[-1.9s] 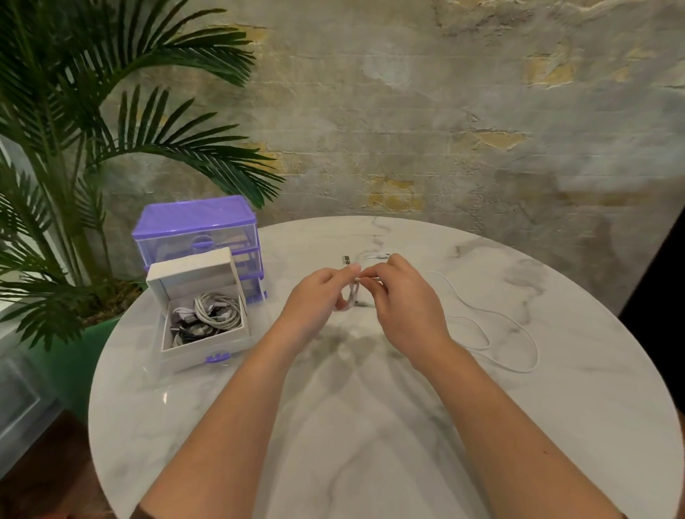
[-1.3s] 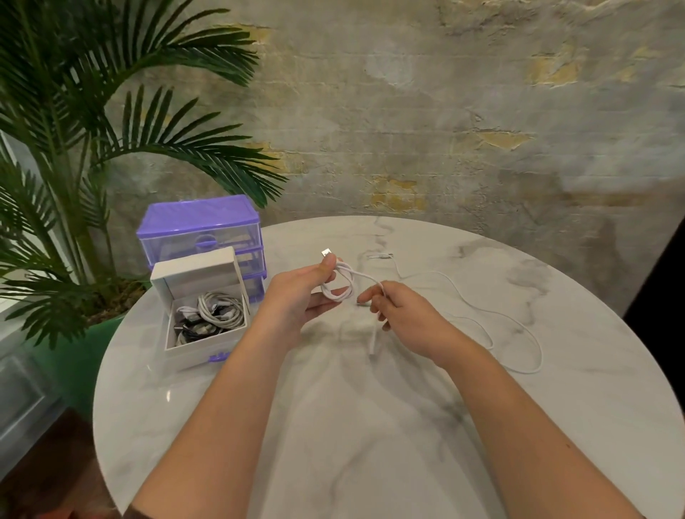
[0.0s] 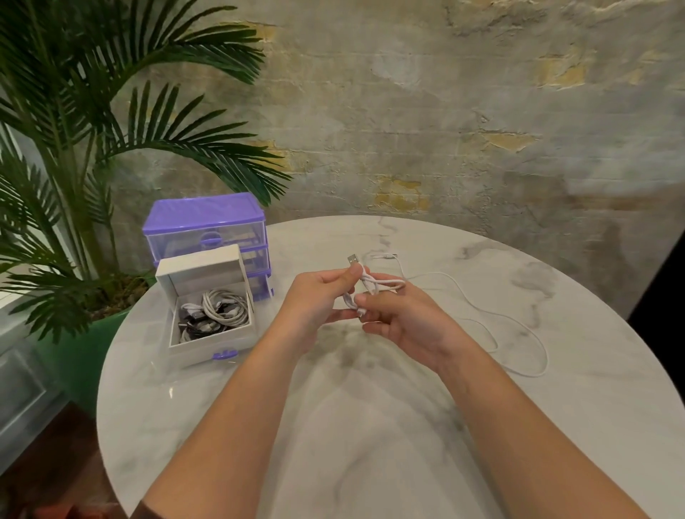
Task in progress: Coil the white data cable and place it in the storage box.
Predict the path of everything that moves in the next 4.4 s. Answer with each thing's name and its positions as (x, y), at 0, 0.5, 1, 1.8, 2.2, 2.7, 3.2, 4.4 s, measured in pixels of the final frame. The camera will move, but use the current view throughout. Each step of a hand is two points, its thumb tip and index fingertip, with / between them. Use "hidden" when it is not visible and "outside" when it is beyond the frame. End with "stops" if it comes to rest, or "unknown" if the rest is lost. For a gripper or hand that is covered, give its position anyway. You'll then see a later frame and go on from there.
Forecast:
thick white USB cable: (364, 287) (342, 280) (351, 285) (362, 291) (362, 289) (357, 281) (363, 281) (378, 277)
left hand: (360, 264)/(368, 271) (331, 251)/(340, 258) (344, 256)/(356, 268) (352, 264)/(361, 269) (365, 265)/(362, 279) (351, 261)/(348, 272) (350, 271)/(358, 278) (365, 268)/(374, 268)
right hand: (351, 302)/(353, 281) (362, 357)/(354, 334) (362, 356)/(352, 336) (373, 326)/(367, 321) (371, 290)/(371, 311) (373, 287)/(373, 296) (381, 280)/(380, 290) (391, 274)/(390, 261)

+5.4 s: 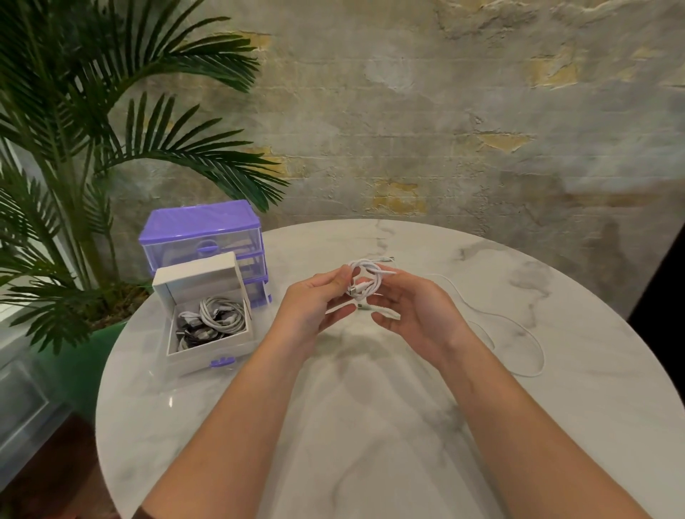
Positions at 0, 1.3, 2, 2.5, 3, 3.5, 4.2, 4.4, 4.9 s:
thick white USB cable: (365, 280) (352, 289) (344, 291) (354, 295) (357, 295) (357, 296) (361, 295) (358, 287) (343, 281)
left hand: (353, 267)/(360, 267) (341, 273)/(351, 286) (335, 260)/(344, 282) (341, 262)/(349, 286) (350, 264)/(362, 285) (347, 268)/(360, 279) (350, 273)/(370, 280) (344, 270)/(362, 276) (329, 266)/(346, 269)
right hand: (379, 281)/(360, 271) (357, 298)/(365, 287) (356, 299)/(357, 302) (366, 308)/(364, 300) (355, 304)/(351, 289) (357, 287)/(340, 289) (361, 282)/(348, 289) (356, 286)/(353, 295) (353, 280)/(341, 288)

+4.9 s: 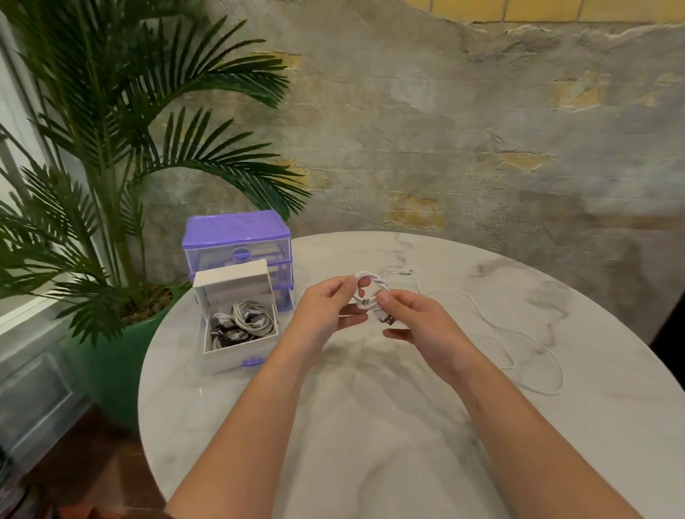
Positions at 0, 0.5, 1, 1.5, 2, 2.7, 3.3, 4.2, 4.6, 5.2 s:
thick white USB cable: (369, 292) (282, 303) (231, 323) (233, 325) (241, 328) stops
thin white USB cable: (503, 351) (503, 351) (503, 351) (503, 351) (503, 351) (492, 354) (483, 357) (478, 328) (463, 296) (436, 305)
left hand: (356, 277)/(371, 281) (269, 295)/(271, 290) (222, 317)/(222, 322) (227, 329)/(209, 315) (223, 319)/(201, 310) (398, 330)/(396, 324) (444, 345)/(447, 327) (412, 332)/(410, 328) (388, 295)/(391, 310) (416, 298)/(421, 310)
right hand: (379, 292)/(366, 298) (292, 303)/(295, 308) (233, 321)/(248, 319) (245, 312)/(252, 305) (257, 306)/(258, 302) (452, 328)/(439, 328) (469, 353)/(475, 360) (494, 280)/(481, 275) (500, 249)/(486, 248) (424, 294)/(434, 290)

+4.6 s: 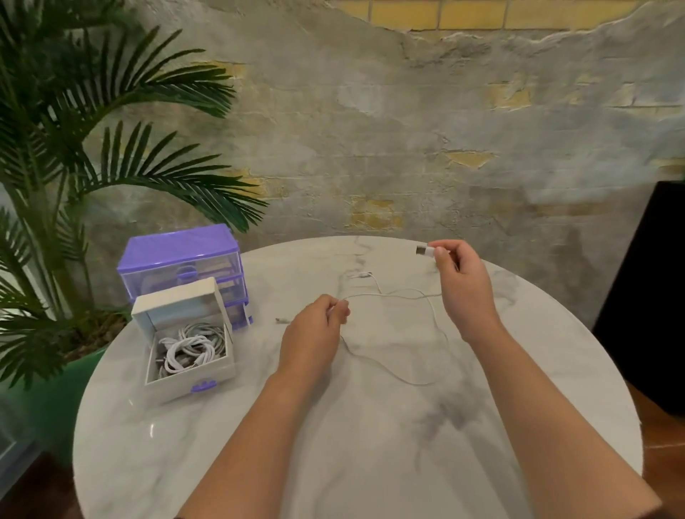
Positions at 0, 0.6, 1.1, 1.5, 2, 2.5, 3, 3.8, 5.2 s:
thin white USB cable: (401, 296) (374, 309) (383, 314) (349, 308) (345, 316) (351, 308) (355, 312) (365, 312) (357, 303)
left hand: (342, 300)/(347, 315) (367, 301)/(373, 313) (345, 310)/(357, 308) (332, 277)/(346, 274) (336, 300)/(355, 293) (340, 301)/(354, 313) (347, 289)/(356, 310) (353, 293)/(360, 301) (354, 301)/(359, 296)
right hand: (441, 246)/(429, 246) (374, 296)/(384, 292) (377, 296)/(376, 299) (360, 319)/(355, 315) (370, 323)/(351, 326) (364, 299)/(364, 305) (357, 303)/(354, 307) (377, 303)/(372, 308) (371, 295)/(364, 298)

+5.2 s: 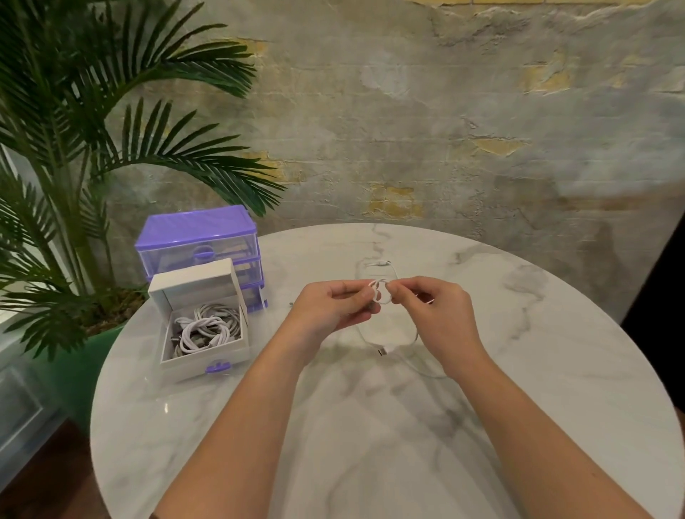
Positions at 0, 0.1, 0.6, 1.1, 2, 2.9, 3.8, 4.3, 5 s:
thin white USB cable: (380, 291) (371, 283) (361, 277) (386, 284) (339, 285) (381, 290) (375, 310) (370, 298) (380, 300)
left hand: (375, 290)/(380, 285) (362, 281)/(366, 274) (351, 268)/(354, 264) (374, 282)/(379, 278) (325, 261)/(325, 257) (374, 280)/(382, 283) (377, 293)/(377, 294) (361, 283)/(362, 283) (373, 289)/(375, 291)
right hand: (393, 283)/(385, 286) (388, 285)/(380, 280) (384, 304)/(376, 300) (397, 282)/(386, 272) (374, 348)/(360, 323) (390, 293)/(391, 302) (389, 295)/(382, 294) (393, 304)/(385, 300) (383, 295)/(373, 281)

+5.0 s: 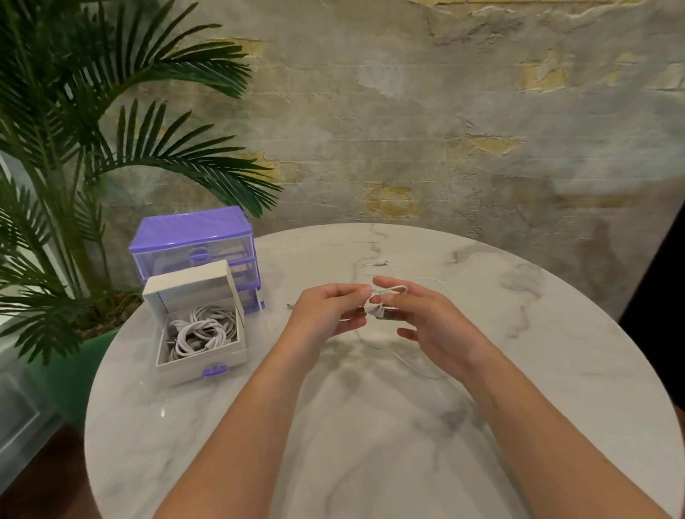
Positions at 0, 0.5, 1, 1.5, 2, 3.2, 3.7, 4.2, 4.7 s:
thin white USB cable: (377, 301) (376, 300) (355, 292) (365, 295) (360, 296) (370, 309) (376, 300) (357, 301) (361, 304)
left hand: (370, 289)/(372, 291) (370, 288)/(373, 286) (343, 274)/(345, 272) (360, 274)/(363, 277) (347, 279)/(353, 279) (368, 288)/(371, 303) (369, 277)/(376, 289) (352, 271)/(361, 284) (353, 282)/(364, 278)
right hand: (380, 295)/(370, 281) (371, 299)/(376, 297) (364, 338)/(361, 323) (370, 309)/(367, 319) (375, 309)/(373, 314) (384, 301)/(379, 295) (370, 307)/(374, 294) (361, 335)/(354, 314) (371, 326)/(363, 312)

